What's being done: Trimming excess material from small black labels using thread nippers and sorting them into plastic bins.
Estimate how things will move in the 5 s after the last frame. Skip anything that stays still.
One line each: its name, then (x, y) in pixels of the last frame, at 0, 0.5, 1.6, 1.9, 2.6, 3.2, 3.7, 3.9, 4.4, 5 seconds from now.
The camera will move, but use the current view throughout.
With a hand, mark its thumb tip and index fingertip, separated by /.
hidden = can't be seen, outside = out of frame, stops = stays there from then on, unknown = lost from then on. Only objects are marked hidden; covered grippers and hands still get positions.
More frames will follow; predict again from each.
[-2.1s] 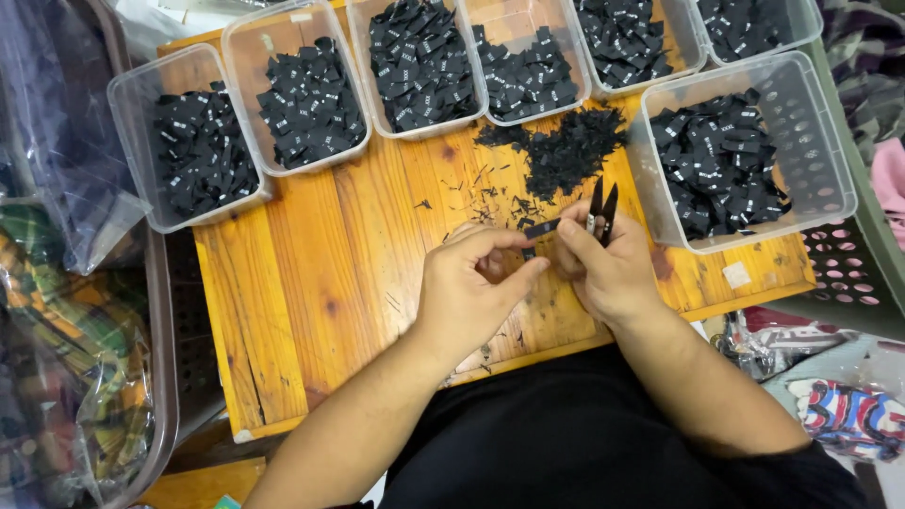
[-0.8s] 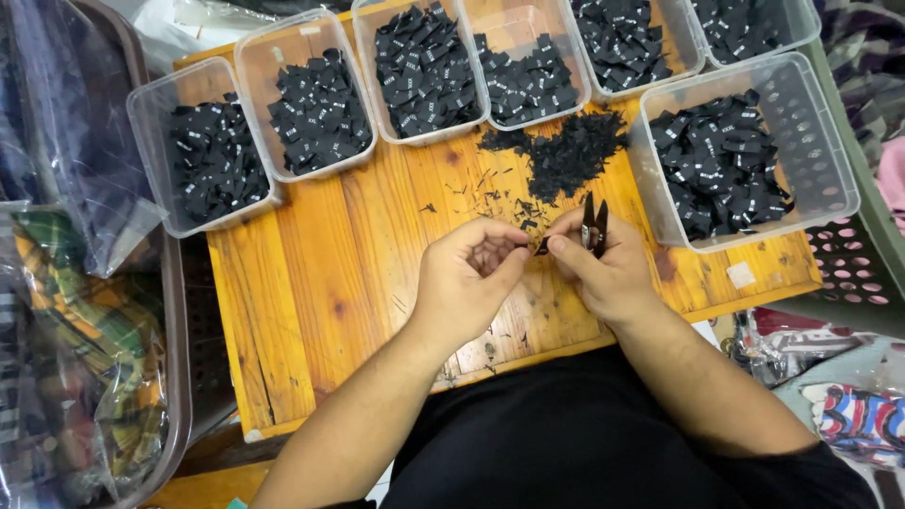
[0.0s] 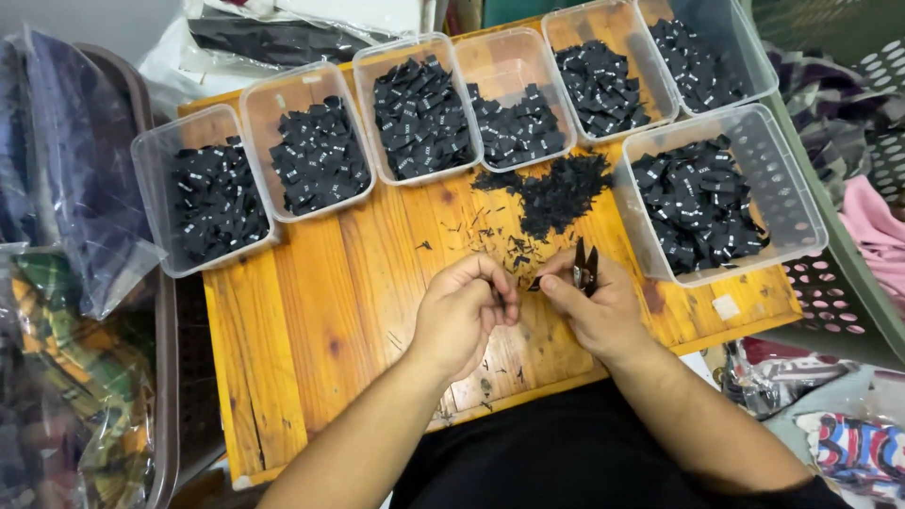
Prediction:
black thread nippers: (584, 271) (582, 266) (575, 271) (555, 276) (529, 283) (536, 283) stops
small black label: (534, 283) (531, 278) (525, 276) (515, 266) (511, 271) stops
small black label: (498, 296) (497, 283) hidden hidden (472, 285) stops
left hand: (498, 295)/(506, 289) (540, 296)/(527, 267) (526, 279)/(528, 266) (512, 272)/(514, 263) (509, 274)/(512, 270) stops
right hand: (542, 275)/(539, 266) (541, 273)/(539, 270) (530, 276)/(534, 270) (568, 263)/(530, 288) (549, 287)/(528, 286) (547, 292)/(538, 273) stops

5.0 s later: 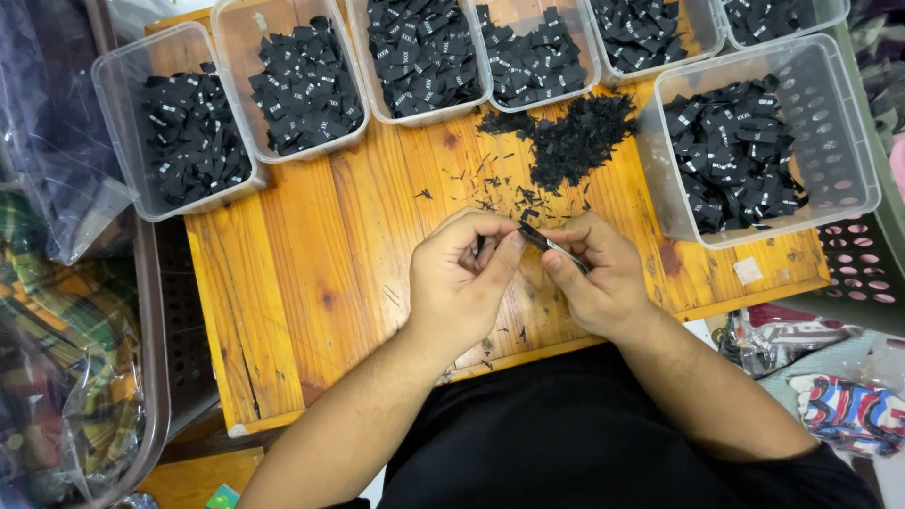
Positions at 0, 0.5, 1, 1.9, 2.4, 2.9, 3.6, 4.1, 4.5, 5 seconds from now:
black thread nippers: (550, 246) (549, 245) (551, 245) (549, 246) (576, 227) (592, 218) (641, 67) (595, 174) (561, 220) (560, 217)
small black label: (520, 229) (519, 228) (522, 229) (520, 231) (539, 235) (547, 231) (605, 79) hidden hidden hidden
small black label: (479, 243) (477, 244) (479, 244) (478, 244) (489, 254) (495, 249) (498, 237) (512, 231) (522, 237) (518, 238)
left hand: (518, 234)/(522, 230) (521, 233)/(522, 230) (523, 233)/(523, 230) (519, 235)/(520, 235) (531, 244)/(539, 225) (528, 249)/(537, 228) (493, 256)/(532, 215) (515, 244)/(514, 191) (522, 254)/(505, 176) (506, 232)/(526, 202)
right hand: (552, 252)/(545, 236) (549, 252)/(544, 239) (554, 246)/(547, 239) (551, 249)/(546, 239) (557, 237)/(554, 218) (565, 225)/(564, 222) (629, 79)/(629, 81) (572, 172)/(562, 150) (535, 232)/(529, 203) (529, 224)/(519, 216)

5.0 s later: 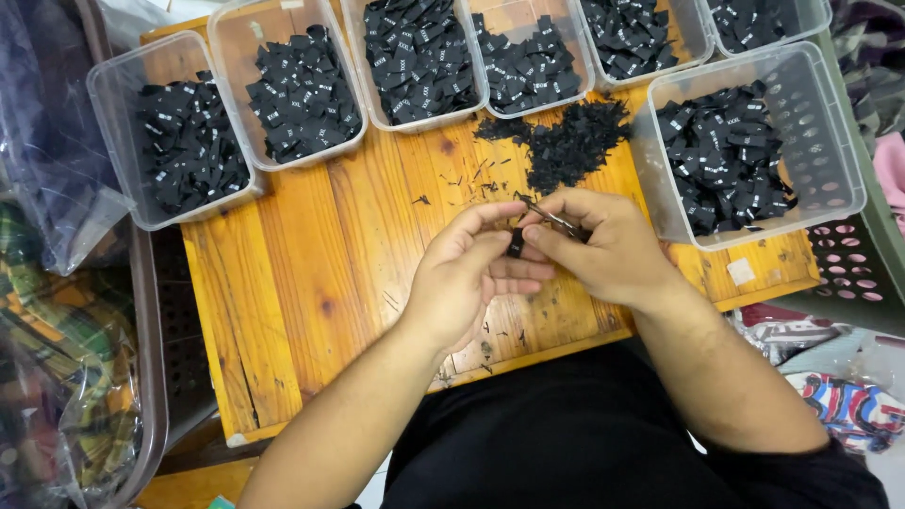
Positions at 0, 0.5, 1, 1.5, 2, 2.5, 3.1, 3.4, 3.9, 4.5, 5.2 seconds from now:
black thread nippers: (556, 221) (561, 217) (542, 246) (578, 243) (587, 265) (592, 266) (596, 268) (592, 264) (557, 248) (543, 253) (544, 252)
small black label: (515, 242) (519, 224) (521, 236) (543, 253) (553, 276) (541, 271) (551, 271) (538, 272) (527, 250) (524, 236) (528, 240)
left hand: (503, 236)/(522, 207) (509, 232)/(516, 227) (514, 242)/(518, 232) (541, 262)/(546, 234) (548, 282)/(554, 251) (537, 269)/(546, 236) (539, 269)/(547, 259) (548, 272)/(553, 257) (531, 253)/(531, 239) (518, 243)/(525, 231) (526, 248)/(531, 233)
right hand: (526, 228)/(516, 220) (551, 219)/(528, 216) (551, 253)/(538, 245) (552, 258)/(549, 252) (555, 273)/(557, 264) (559, 276)/(561, 262) (557, 276)/(556, 262) (555, 267)/(556, 257) (573, 255)/(540, 255) (562, 260)/(539, 276) (559, 254)/(538, 268)

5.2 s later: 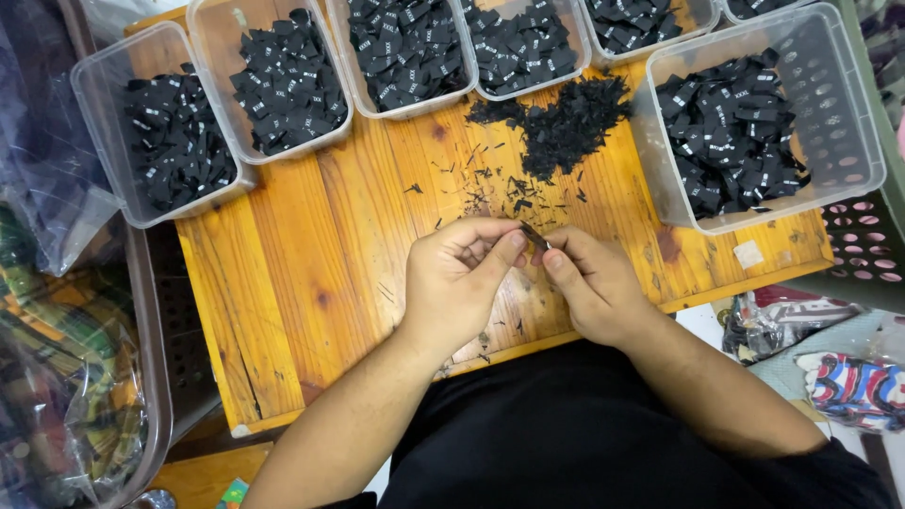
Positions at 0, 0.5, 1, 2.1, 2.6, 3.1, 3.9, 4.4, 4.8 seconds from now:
black thread nippers: (539, 240) (539, 240) (537, 239) (538, 238) (546, 232) (537, 237) (545, 233) (562, 217) (573, 234)
left hand: (518, 237)/(523, 222) (520, 237)/(525, 222) (517, 237)/(522, 224) (518, 238)/(524, 228) (517, 237)/(523, 227) (519, 238)/(524, 228) (522, 238)/(527, 225) (509, 239)/(512, 200) (506, 238)/(527, 221)
right hand: (553, 243)/(533, 257) (553, 242)/(534, 256) (551, 242)/(533, 256) (552, 242)/(532, 258) (563, 241)/(535, 258) (551, 243)/(532, 259) (564, 242)/(536, 255) (578, 225)/(549, 213) (553, 251)/(549, 219)

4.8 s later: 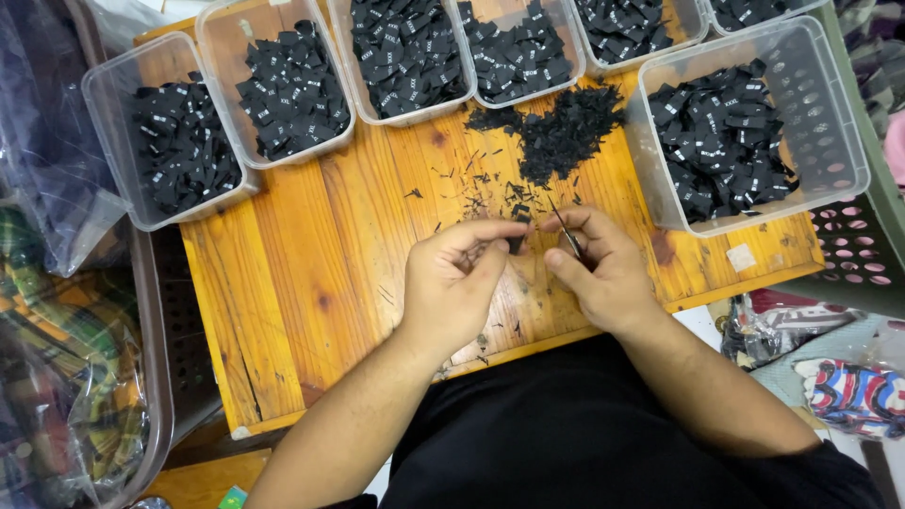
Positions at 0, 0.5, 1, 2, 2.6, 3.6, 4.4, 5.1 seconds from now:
black thread nippers: (570, 236) (579, 237) (562, 258) (566, 247) stops
small black label: (515, 242) (550, 220) (538, 258) (525, 253) stops
left hand: (504, 238)/(524, 222) (531, 273)/(557, 225) (534, 254)/(539, 243) (532, 258)/(536, 243) (539, 264)/(539, 250) stops
right hand: (550, 253)/(546, 222) (554, 249)/(555, 243) (536, 265)/(535, 257) (543, 253)/(540, 245) stops

